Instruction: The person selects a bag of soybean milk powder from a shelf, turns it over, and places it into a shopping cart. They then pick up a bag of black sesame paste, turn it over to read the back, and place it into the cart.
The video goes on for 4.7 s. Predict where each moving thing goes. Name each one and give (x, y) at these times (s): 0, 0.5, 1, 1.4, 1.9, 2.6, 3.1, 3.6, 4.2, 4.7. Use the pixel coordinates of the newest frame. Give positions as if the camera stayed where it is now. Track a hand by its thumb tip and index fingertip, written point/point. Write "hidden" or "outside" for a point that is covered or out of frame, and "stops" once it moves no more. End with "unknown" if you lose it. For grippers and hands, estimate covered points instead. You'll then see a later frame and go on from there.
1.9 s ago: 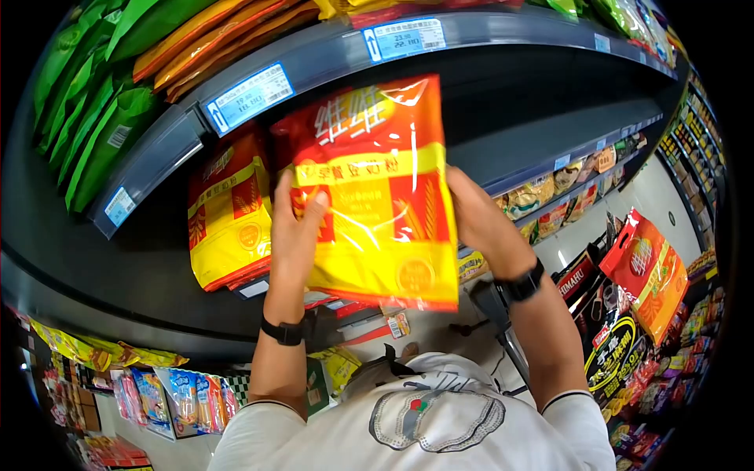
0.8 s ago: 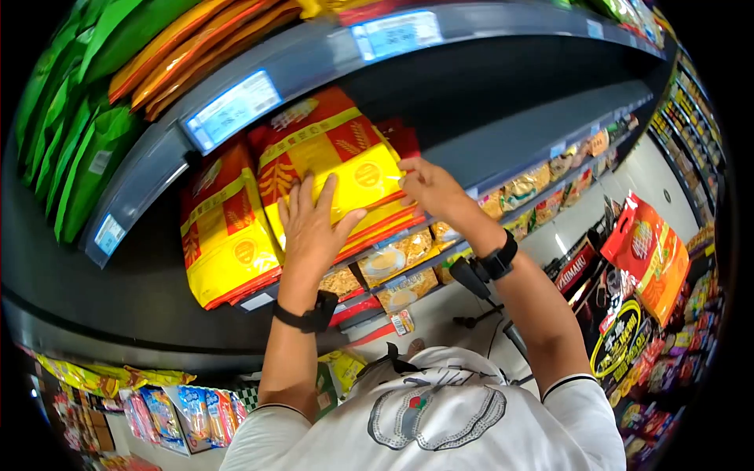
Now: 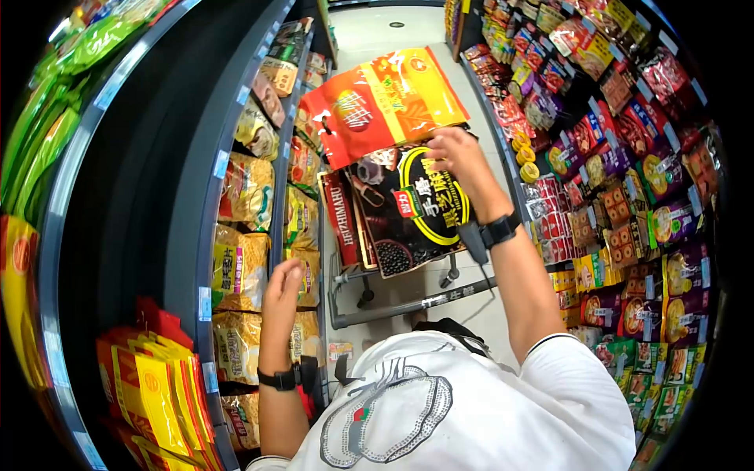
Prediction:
red and orange soybean milk powder bag: (383, 104) (387, 105) (391, 93) (431, 166) (424, 187) (426, 211) (423, 227) (420, 227) (434, 227) (474, 197)
left hand: (296, 270)/(299, 262) (320, 148)/(320, 154) (318, 106)/(320, 108) (356, 127)/(358, 128) (369, 218)/(365, 219) (392, 239)/(396, 235) (386, 259)/(387, 256) (381, 248)/(388, 248) (398, 235)/(399, 228) (454, 223)/(451, 216)
right hand: (439, 137)/(434, 133) (462, 111)/(459, 115) (464, 104)/(462, 105) (485, 227)/(484, 229) (490, 212)/(485, 215) (478, 232)/(469, 232) (469, 231)/(459, 234) (464, 233)/(454, 231) (485, 223)/(473, 217) (492, 200)/(485, 183)

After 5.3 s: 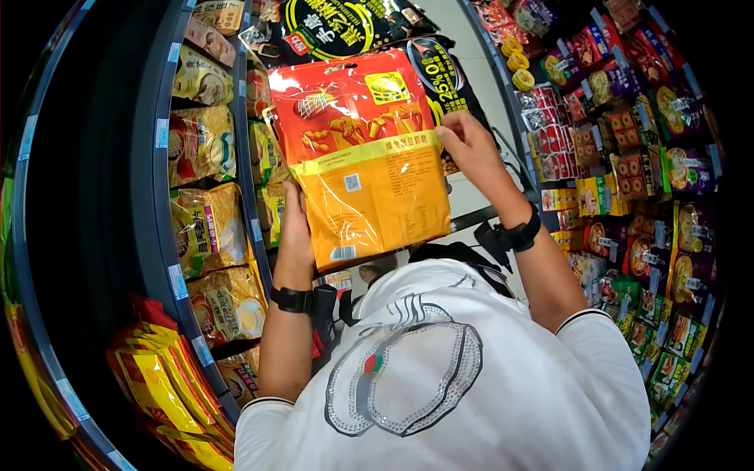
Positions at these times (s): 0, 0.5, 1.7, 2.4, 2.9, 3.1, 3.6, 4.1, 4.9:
red and orange soybean milk powder bag: (363, 159) (368, 156) (366, 162) (370, 162) (371, 166) (386, 157) (497, 116) (377, 140) (371, 139)
left hand: (290, 180)/(326, 170) (322, 178)/(329, 169) (311, 191)/(318, 186) (338, 186)/(317, 175) (332, 192)/(311, 175) (340, 186)/(317, 164) (443, 139)/(447, 127) (310, 178)/(334, 166) (324, 175)/(324, 173)
right hand: (437, 131)/(443, 128) (420, 141)/(416, 153) (423, 151)/(423, 156) (422, 149)/(419, 155) (416, 166)/(401, 158) (435, 159)/(420, 147) (515, 101)/(509, 110) (436, 124)/(435, 114) (432, 141)/(429, 152)

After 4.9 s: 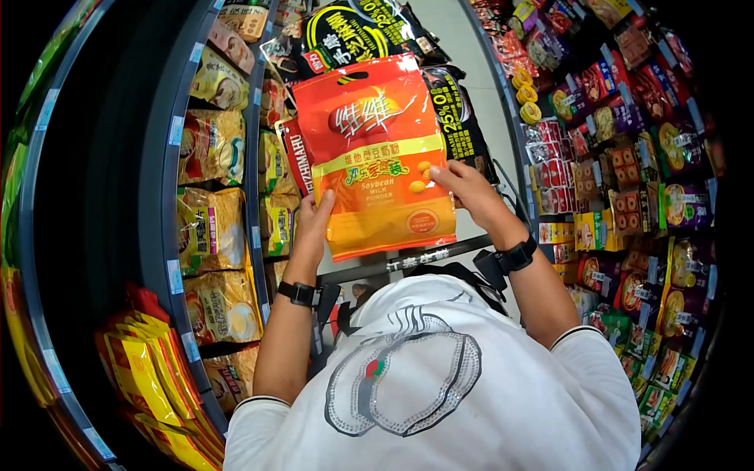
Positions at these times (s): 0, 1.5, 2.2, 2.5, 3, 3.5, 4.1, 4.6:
red and orange soybean milk powder bag: (375, 162) (261, 231) (157, 426) (156, 441) (161, 449) (162, 451) (167, 441) (165, 440)
left hand: (327, 192)/(327, 190) (242, 282)/(232, 249) (173, 468)/(165, 456) outside (174, 459)/(163, 465) (190, 455)/(172, 465) outside outside/(178, 469)
right hand: (432, 169)/(428, 180) (347, 219)/(338, 182) (153, 424)/(143, 408) (143, 438)/(137, 430) (144, 445)/(139, 431) (142, 391)/(126, 385) (143, 359)/(138, 335) (141, 350)/(142, 329)

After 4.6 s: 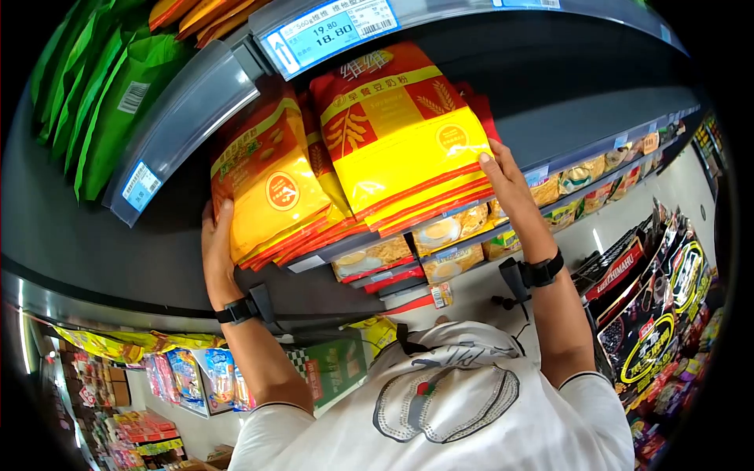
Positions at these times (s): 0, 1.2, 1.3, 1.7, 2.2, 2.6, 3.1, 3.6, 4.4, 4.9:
red and orange soybean milk powder bag: (262, 167) (302, 142) (303, 131) (299, 151) (298, 125) (303, 147) (292, 148) stops
red and yellow soy milk powder bag: (322, 159) (322, 159) (322, 159) (322, 159) (322, 159) (322, 159) (322, 159) (322, 159) (322, 159) (232, 197)
left hand: (227, 201)/(219, 196) (266, 183)/(239, 169) (277, 173)/(250, 160) (284, 204)/(243, 179) (294, 175)/(259, 143) (306, 206)/(267, 169) (274, 253)/(297, 250) (268, 235)/(289, 225) (246, 256)/(256, 249) (214, 240)/(236, 221)
right hand: (484, 152)/(485, 142) (383, 154)/(390, 130) (376, 149)/(379, 124) (379, 179)/(384, 133) (355, 150)/(357, 122) (380, 182)/(379, 139) (473, 208)/(468, 211) (459, 185)/(449, 195) (345, 212)/(335, 221) (334, 182)/(333, 196)

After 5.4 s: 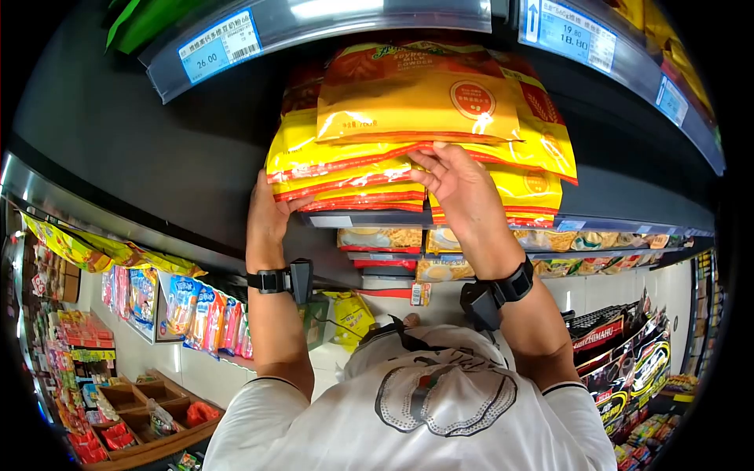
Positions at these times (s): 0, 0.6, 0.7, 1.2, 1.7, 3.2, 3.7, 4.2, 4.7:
red and yellow soy milk powder bag: (299, 125) (316, 117) (316, 124) (326, 125) (332, 118) (350, 100) stops
left hand: (267, 164)/(286, 160) (301, 129)/(307, 119) (290, 130)/(291, 125) (304, 100)/(316, 100) (308, 97)/(304, 108) (350, 160)/(342, 112) (440, 234)/(432, 235) (460, 194)/(463, 200) (455, 192)/(453, 203)
right hand: (441, 143)/(432, 146) (457, 169)/(451, 172) (455, 176)/(449, 175) (459, 187)/(453, 191) (464, 188)/(450, 193) (557, 161)/(568, 147) (575, 204)/(555, 208) (553, 195)/(549, 186) (561, 188)/(552, 192)

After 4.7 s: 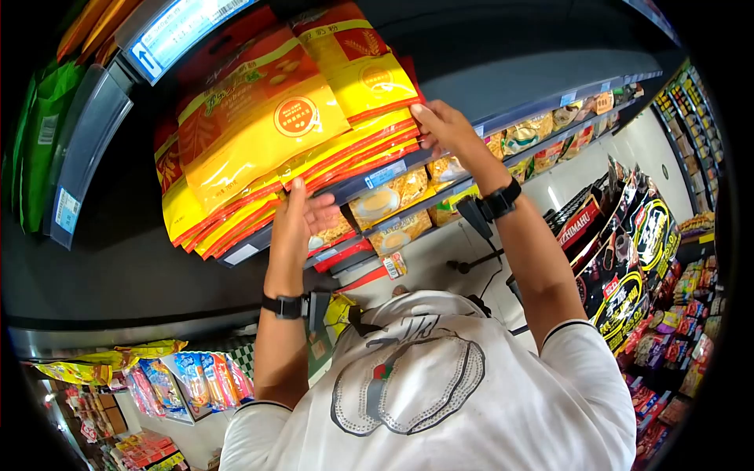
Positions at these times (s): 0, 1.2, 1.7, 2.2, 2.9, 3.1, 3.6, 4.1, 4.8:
red and yellow soy milk powder bag: (353, 68) (349, 68) (307, 64) stops
red and orange soybean milk powder bag: (256, 115) (256, 115) (252, 111) (251, 106) (248, 108) (240, 113) (238, 113) (239, 112) (271, 154)
left hand: (299, 181)/(315, 189) (244, 188)/(272, 180) (173, 155)/(172, 157) (194, 133)/(174, 127) (207, 151)/(186, 127) (189, 179)/(169, 158) (219, 210)/(193, 195) (210, 202)/(200, 202) (231, 247)/(236, 226)
right hand: (414, 111)/(415, 120) (400, 86)/(398, 74) (316, 92)/(331, 95) (298, 84)/(309, 65) (305, 100)/(307, 66) (326, 106)/(330, 75) (342, 148)/(341, 116) (340, 130)/(346, 119) (408, 184)/(390, 176)

